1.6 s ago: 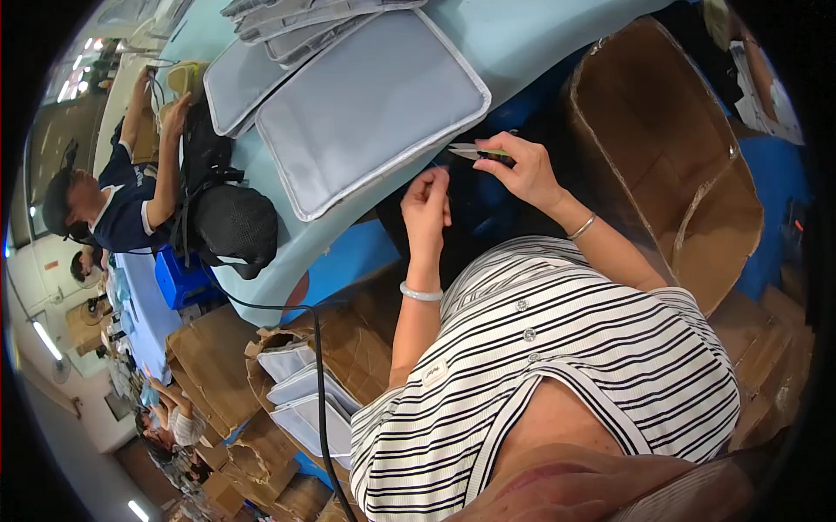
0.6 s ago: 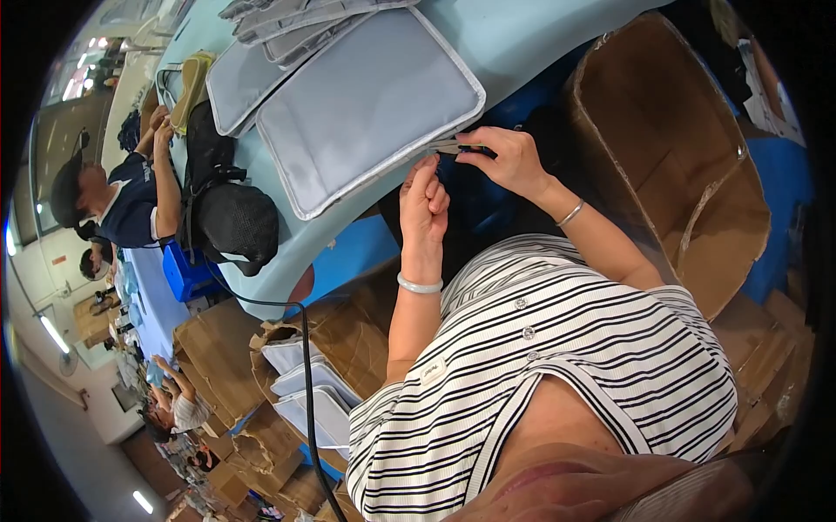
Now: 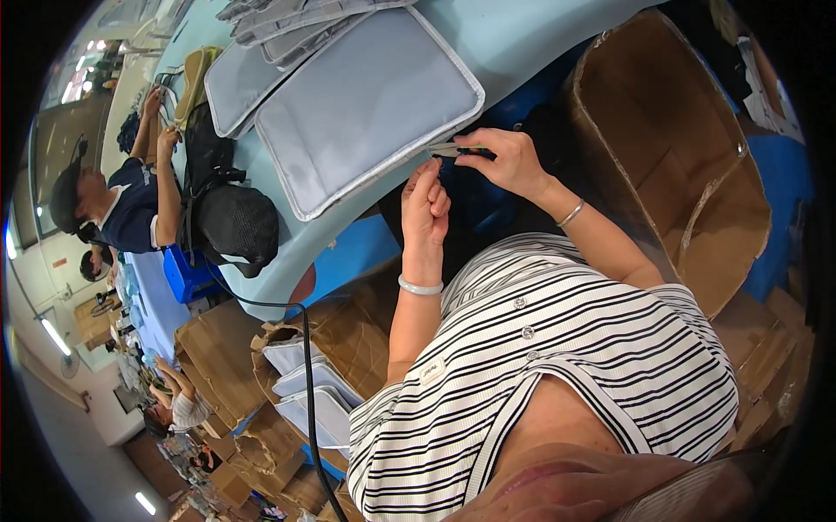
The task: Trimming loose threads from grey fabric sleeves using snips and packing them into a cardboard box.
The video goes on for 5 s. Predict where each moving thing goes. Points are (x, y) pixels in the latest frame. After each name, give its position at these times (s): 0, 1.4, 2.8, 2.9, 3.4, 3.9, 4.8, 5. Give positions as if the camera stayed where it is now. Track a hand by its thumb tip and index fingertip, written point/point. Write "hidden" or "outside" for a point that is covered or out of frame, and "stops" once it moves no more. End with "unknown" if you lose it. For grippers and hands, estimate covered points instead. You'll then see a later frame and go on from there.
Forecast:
thread snips: (460, 150) (455, 175) (456, 148) (456, 148) (455, 152) (482, 154) (454, 148) (452, 149)
left hand: (431, 163)/(435, 160) (406, 159)/(415, 160) (413, 156)/(421, 151) (412, 156)/(421, 151) (412, 156)/(422, 151) (421, 152)/(432, 151) (423, 160)/(429, 158) (422, 160)/(429, 158)
right hand: (463, 159)/(464, 140) (461, 182)/(457, 161) (460, 158)/(463, 141) (460, 158)/(464, 141) (458, 165)/(460, 148) (482, 165)/(480, 145) (458, 156)/(460, 138) (457, 158)/(458, 139)

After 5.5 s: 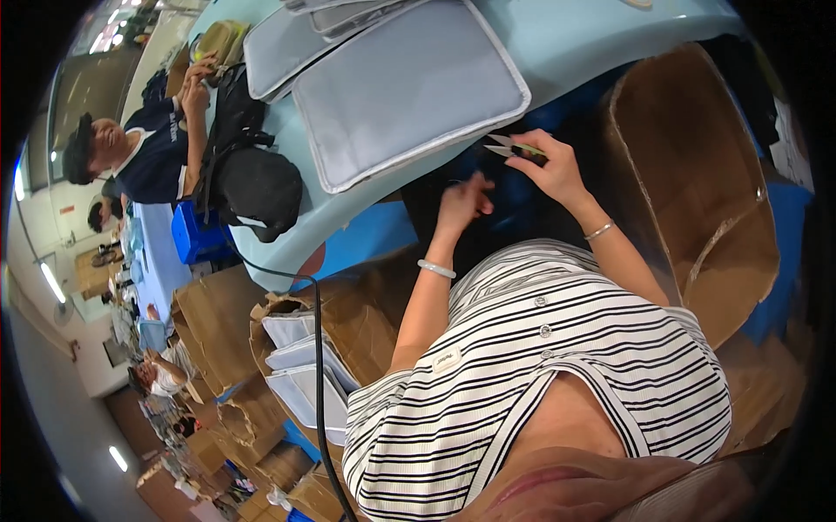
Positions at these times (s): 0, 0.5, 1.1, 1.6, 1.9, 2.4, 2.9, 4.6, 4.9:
grey zippered fabric sleeve: (409, 91) (409, 91) (409, 91) (409, 91) (409, 91) (409, 91) (409, 91) (399, 77) (433, 94)
thread snips: (515, 149) (564, 133) (582, 127) (570, 120) (458, 128) (390, 157) (391, 156) (643, 143) (638, 146)
left hand: (483, 179)/(483, 189) (485, 160)/(489, 134) (361, 165)/(357, 160) (362, 169)/(359, 164) (357, 169)/(352, 164) (354, 167)/(351, 163) (355, 163)/(352, 161) (328, 164)/(328, 131) (359, 167)/(377, 142)
right hand: (513, 159)/(518, 139) (551, 141)/(558, 118) (566, 128)/(570, 113) (553, 123)/(557, 98) (463, 142)/(466, 120) (401, 160)/(406, 143) (401, 162)/(406, 147) (626, 139)/(629, 129) (624, 143)/(621, 134)

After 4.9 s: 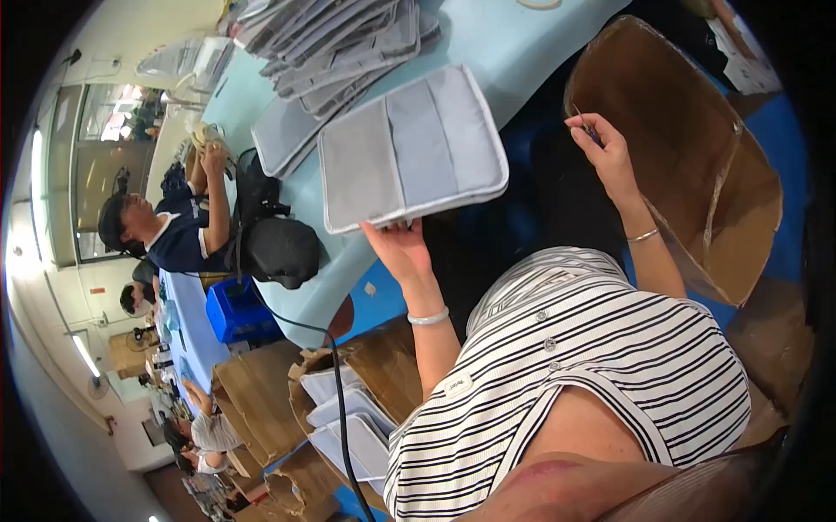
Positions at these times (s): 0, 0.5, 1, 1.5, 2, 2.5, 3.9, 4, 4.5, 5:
grey zippered fabric sleeve: (410, 149) (430, 136) (431, 132) (430, 129) (428, 124) (460, 92) (364, 43) (383, 43) (406, 54) (410, 65)
thread snips: (588, 128) (564, 130) (552, 115) (552, 113) (549, 105) (592, 89) outside outside (507, 37) (519, 86)
left hand: (362, 223)/(374, 201) (410, 208)/(423, 193) (416, 204)/(431, 192) (393, 184)/(425, 183) (466, 195)/(462, 183) (396, 161)/(383, 131) (330, 116)/(343, 93) (345, 112)/(355, 93) (368, 112)/(372, 99) (371, 117)/(377, 104)
right hand: (574, 131)/(571, 124) (553, 135)/(547, 138) (535, 126)/(542, 129) (531, 132)/(537, 120) (525, 113)/(537, 112) (568, 76)/(564, 59) outside outside (485, 40)/(485, 39) (498, 85)/(501, 76)

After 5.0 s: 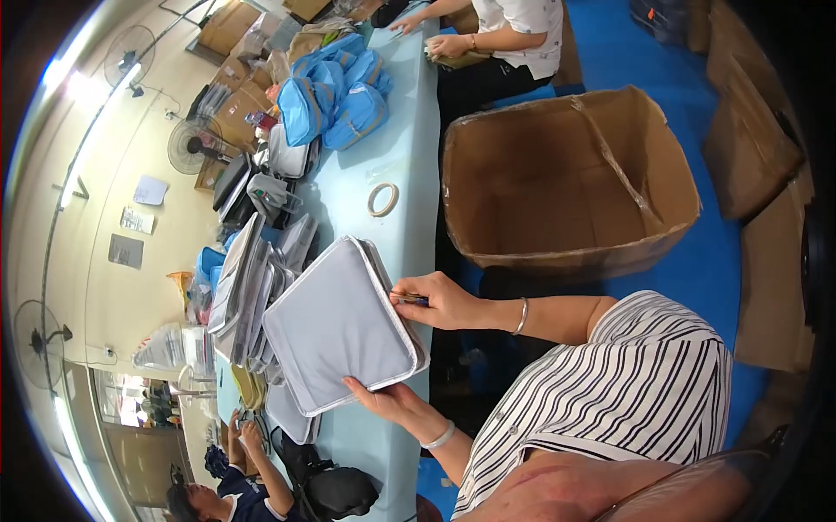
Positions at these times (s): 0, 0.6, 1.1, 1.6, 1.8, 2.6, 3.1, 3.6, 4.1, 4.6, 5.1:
grey zippered fabric sleeve: (342, 326) (344, 327) (368, 321) (364, 323) (337, 250) (314, 324) (410, 366) (413, 361) (412, 363) (408, 369) (410, 376)
thread snips: (410, 299) (422, 310) (430, 233) (462, 220) (456, 249) (445, 82) (492, 238) (496, 246) (492, 251) (489, 259) (490, 258)
left hand: (343, 377)/(342, 361) (343, 378)/(343, 362) (366, 381)/(359, 368) (342, 381)/(337, 346) (452, 303)/(376, 287) (257, 460)/(244, 448) (424, 479)/(407, 472) (452, 459)/(429, 454) (331, 363)/(326, 359) (329, 371)/(322, 372) (509, 385)/(504, 375)
right hand: (397, 311)/(395, 302) (412, 328)/(413, 324) (417, 243)/(422, 218) (442, 245)/(431, 231) (436, 267)/(431, 257) (416, 95)/(400, 83) (485, 260)/(470, 257) (488, 256)/(484, 262) (489, 270)/(489, 267) (489, 278)/(492, 275) (489, 285)/(497, 277)

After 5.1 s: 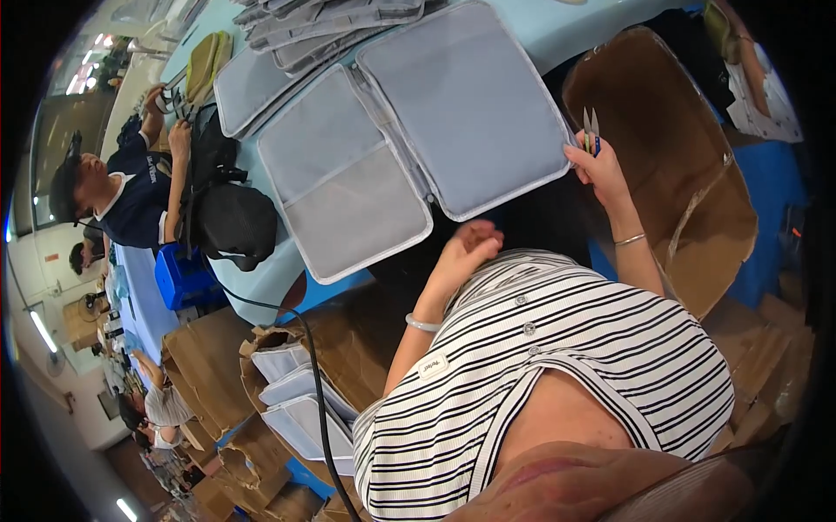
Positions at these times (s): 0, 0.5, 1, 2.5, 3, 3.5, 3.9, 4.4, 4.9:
grey zippered fabric sleeve: (408, 141) (404, 140) (403, 140) (406, 138) (407, 136) (408, 131) (412, 139) (445, 106) (465, 118)
thread snips: (592, 134) (590, 137) (581, 150) (598, 129) (598, 130) (596, 135) (593, 139) (575, 148) (592, 141)
left hand: (493, 241)/(492, 226) (454, 205)/(445, 191) (449, 205)/(442, 205) (326, 272)/(327, 256) (340, 266)/(330, 270) (327, 263)/(325, 264) (320, 264)/(309, 265) (525, 233)/(520, 199) (419, 159)/(418, 160)
right hand: (567, 147)/(577, 150) (565, 147)/(578, 153) (563, 153)/(577, 157) (578, 135)/(588, 144) (580, 136)/(588, 145) (578, 141)/(586, 149) (573, 148)/(582, 154) (551, 159)/(558, 161) (578, 141)/(571, 144)

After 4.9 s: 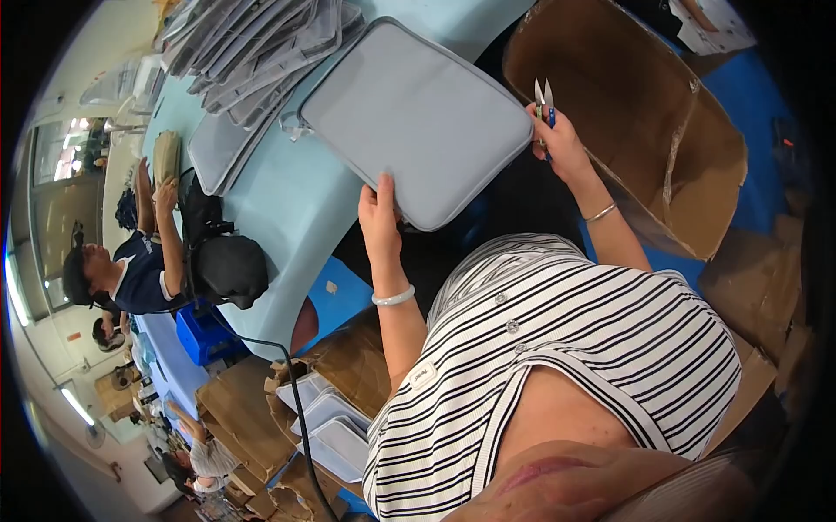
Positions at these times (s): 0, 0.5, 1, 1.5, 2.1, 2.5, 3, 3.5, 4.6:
grey zippered fabric sleeve: (415, 123) (443, 77) (449, 80) (454, 89) (380, 127) (399, 147) (382, 167) (374, 155) (382, 136)
thread snips: (545, 107) (551, 140) (548, 146) (568, 100) (480, 162) (507, 72) (482, 86) (497, 88) (517, 114)
left hand: (383, 174)/(386, 174) (458, 120)/(448, 106) (482, 110)/(461, 96) (458, 145)/(449, 126) (415, 203)/(412, 175) (399, 233)/(389, 213) (371, 256)/(358, 237) (318, 245)/(323, 229) (416, 176)/(410, 158)
right hand: (531, 112)/(526, 117) (521, 148)/(532, 136) (524, 146)/(532, 142) (570, 101)/(578, 101) (474, 166)/(484, 161) (492, 85)/(502, 86) (471, 99)/(477, 96) (479, 98)/(477, 102) (500, 121)/(492, 120)

